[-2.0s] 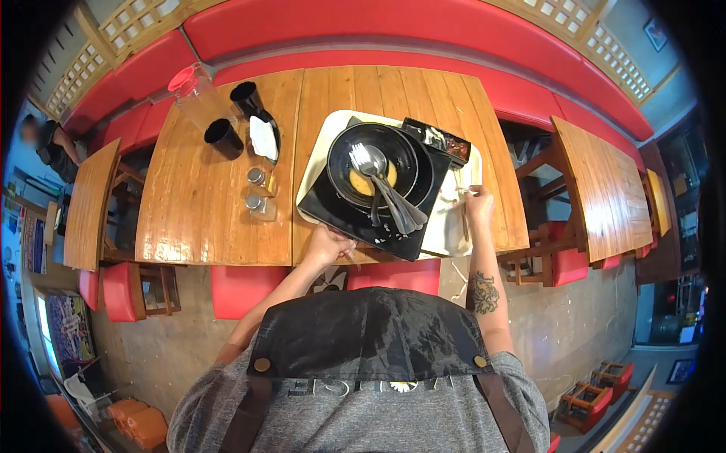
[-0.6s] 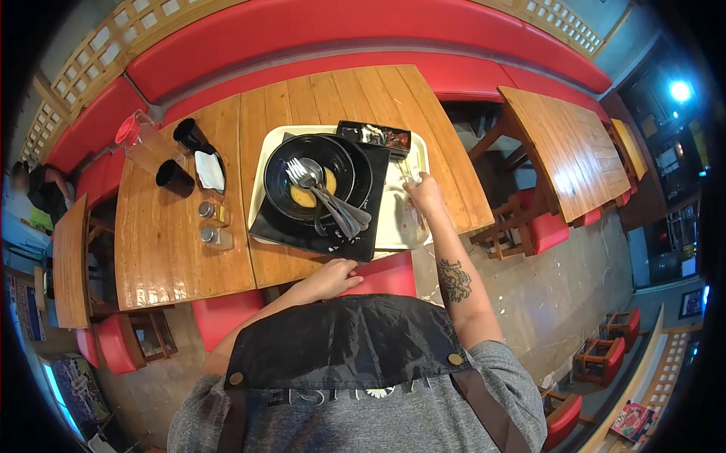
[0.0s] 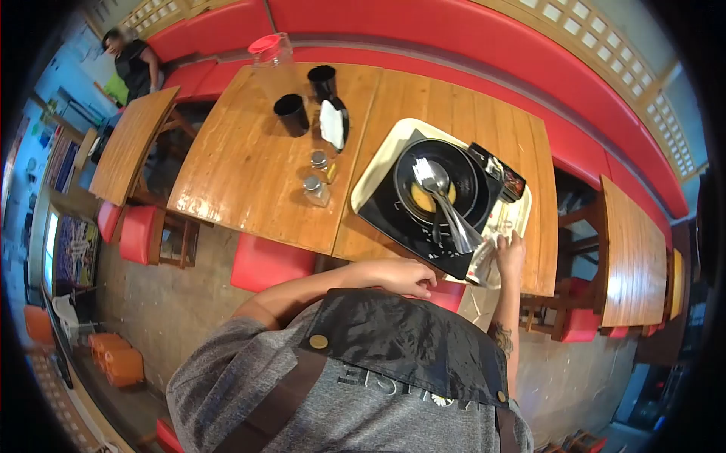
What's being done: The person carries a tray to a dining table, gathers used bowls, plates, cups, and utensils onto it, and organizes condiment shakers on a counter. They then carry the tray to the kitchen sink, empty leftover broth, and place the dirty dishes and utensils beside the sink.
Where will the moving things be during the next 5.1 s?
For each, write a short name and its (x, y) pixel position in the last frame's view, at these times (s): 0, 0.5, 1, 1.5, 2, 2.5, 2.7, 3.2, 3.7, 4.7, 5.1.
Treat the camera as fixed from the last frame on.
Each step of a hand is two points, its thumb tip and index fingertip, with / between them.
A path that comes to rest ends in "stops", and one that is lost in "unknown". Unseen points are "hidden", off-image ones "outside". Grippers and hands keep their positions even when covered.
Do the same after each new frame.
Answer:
pair of glass condiment shakers: (320, 179) (320, 179) (318, 182) (190, 339) outside (134, 450) (123, 447) (115, 448) (109, 445) stops
left hand: (426, 296)/(434, 283) (335, 189)/(314, 153) (321, 169)/(312, 158) (182, 337)/(166, 331) outside (130, 451)/outside (120, 448)/(118, 451) (112, 449)/(111, 451) (105, 445)/(105, 448) (107, 450)/(107, 452) (97, 439)/(96, 442)
right hand: (502, 237)/(514, 230) (508, 255)/(519, 247) (521, 260)/(533, 248) (306, 324)/(297, 316) (200, 423)/(198, 419) (131, 401)/(131, 401) (110, 403)/(110, 405) (108, 437)/(109, 438) (104, 447)/(106, 452) stops

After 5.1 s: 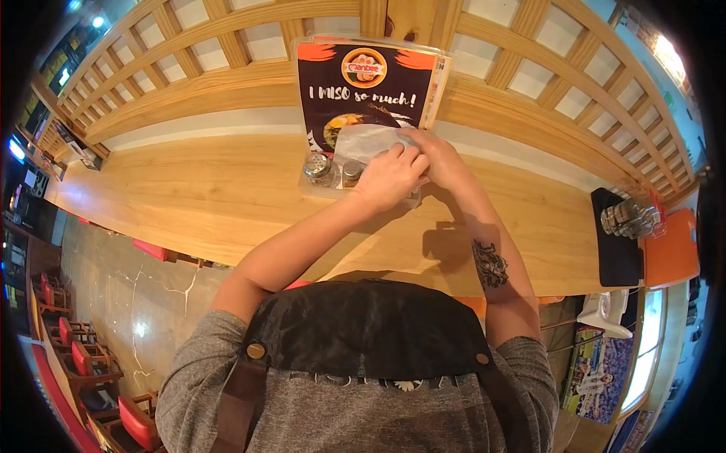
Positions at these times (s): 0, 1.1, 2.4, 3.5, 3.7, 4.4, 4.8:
pair of glass condiment shakers: (356, 174) (403, 178) hidden hidden hidden hidden hidden
white paper napkins: (369, 142) (373, 151) (381, 176) (377, 177) (377, 177) hidden hidden
left hand: (422, 182)/(420, 165) (400, 189)/(404, 169) (347, 189)/(357, 173) (281, 227)/(271, 182) (224, 288)/(207, 256) (153, 412)/(146, 404) (132, 432)/(134, 433)
right hand: (413, 158)/(402, 134) (417, 155)/(413, 148) (405, 198)/(406, 183) (408, 189)/(435, 157) (326, 218)/(339, 182) (161, 385)/(155, 380) (119, 388)/(119, 389)

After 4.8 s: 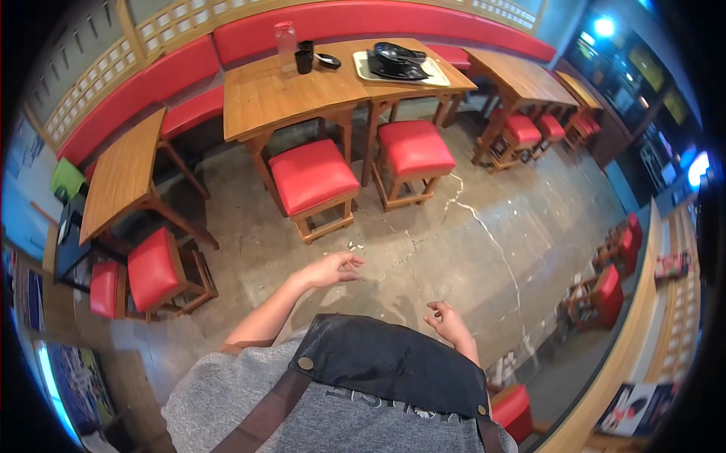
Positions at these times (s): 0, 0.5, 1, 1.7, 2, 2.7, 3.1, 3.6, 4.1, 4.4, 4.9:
black plastic cup: (303, 62) (303, 62) (305, 60) (307, 32) (310, 35) (306, 41) (308, 34) (405, 18) (429, 47) (429, 49) (431, 54)
black plastic cup: (306, 49) (306, 49) (306, 49) (306, 49) (306, 49) (312, 54) (315, 47) (414, 31) (429, 59) stops
left hand: (356, 280)/(359, 265) (338, 95)/(326, 88) (313, 62)/(305, 60) (314, 32)/(306, 31) (320, 37)/(309, 36) (319, 41)/(303, 37) (321, 35)/(309, 33) (418, 22)/(407, 16) (437, 50)/(425, 42) (437, 51)/(423, 42) (423, 26)/(409, 20)
right hand: (425, 320)/(429, 306) (430, 188)/(429, 184) (447, 105)/(447, 101) (448, 87)/(450, 85) (451, 84)/(453, 83) (452, 77)/(453, 76) (446, 75)/(447, 73) (428, 72)/(428, 67) (433, 75)/(436, 74) (437, 68)/(439, 66) (427, 58)/(435, 51)

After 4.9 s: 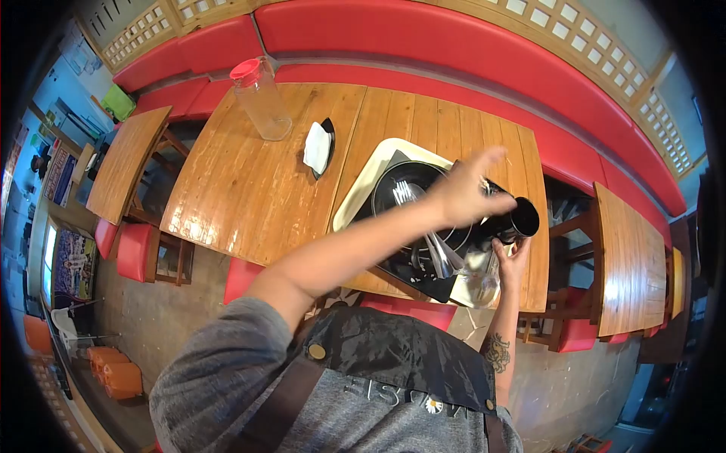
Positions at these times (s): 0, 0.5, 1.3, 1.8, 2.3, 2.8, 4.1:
black plastic cup: (517, 220) (517, 222) (517, 222) (517, 223) (512, 224) (510, 219) (506, 206)
black boat-shaped dish with white napkin: (320, 148) (328, 149) (365, 172) (366, 174) (360, 182) (352, 194) (342, 215)
left hand: (511, 207)/(496, 153) (320, 156)/(315, 148) (359, 156)/(370, 173) (358, 174)/(361, 170) (350, 192)/(359, 183) (348, 202)/(348, 192) (337, 221)/(337, 222)
right hand: (493, 241)/(525, 225) (506, 256)/(521, 250) (506, 260)/(506, 263) (500, 266)/(506, 269) (503, 267)/(507, 272) (501, 267)/(506, 269) (502, 259)/(504, 245)

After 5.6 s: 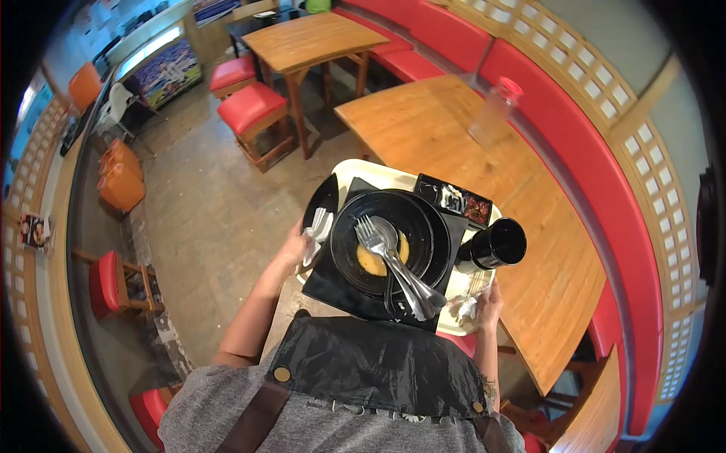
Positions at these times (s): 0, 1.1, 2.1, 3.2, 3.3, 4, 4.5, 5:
cream serving tray with dirty dishes: (399, 246) (181, 139) (148, 85) (187, 21) (192, 16) outside outside outside
black plastic cup: (500, 243) (220, 80) (172, 49) (207, 2) outside outside outside outside
black plastic cup: (473, 255) (215, 101) (168, 62) (202, 9) (207, 4) outside outside outside
black boat-shaped dish with white napkin: (320, 217) (138, 170) (124, 105) (168, 28) (173, 23) outside outside outside
left hand: (310, 239)/(311, 215) (139, 183)/(139, 174) (123, 111)/(124, 108) (167, 31)/(168, 30) (171, 26)/(173, 25) outside outside outside
right hand: (482, 287)/(488, 272) (241, 110)/(240, 103) (180, 65)/(182, 61) (210, 12)/(212, 11) (214, 9)/(215, 7) outside outside outside

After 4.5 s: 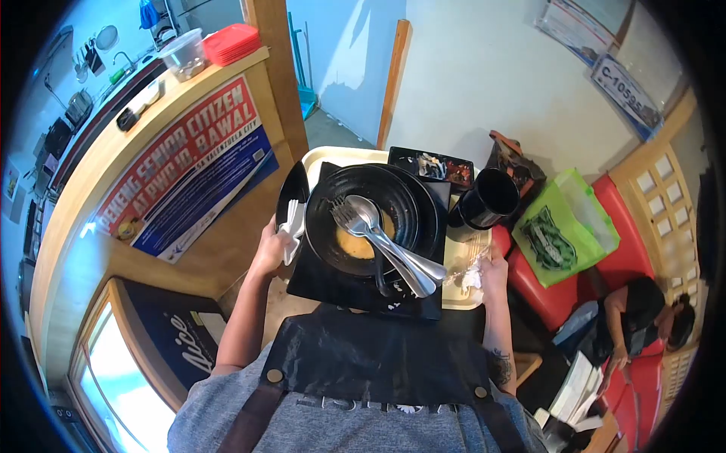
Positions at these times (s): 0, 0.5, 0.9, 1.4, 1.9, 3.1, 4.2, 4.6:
cream serving tray with dirty dishes: (388, 228) (394, 104) (373, 73) (344, 64) (321, 59) (195, 83) (171, 93) (169, 94)
black plastic cup: (491, 197) (461, 82) (420, 44) (380, 33) (354, 25) (219, 40) (186, 65) (183, 68)
black plastic cup: (464, 220) (447, 97) (413, 59) (376, 46) (352, 39) (218, 54) (185, 74) (182, 77)
black boat-shaped dish with white napkin: (293, 207) (328, 96) (311, 78) (291, 73) (272, 71) (162, 106) (151, 106) (152, 107)
left hand: (287, 237)/(292, 214) (327, 110)/(326, 100) (312, 88)/(312, 87) (293, 80)/(291, 78) (274, 76)/(272, 75) (161, 110)/(163, 109) (149, 109)/(150, 109) (151, 110)/(152, 110)
right hand: (479, 256)/(481, 237) (462, 126)/(462, 116) (433, 74)/(432, 70) (396, 59)/(395, 57) (375, 52)/(371, 47) (239, 57)/(240, 56) (194, 76)/(196, 74) (190, 78)/(193, 76)

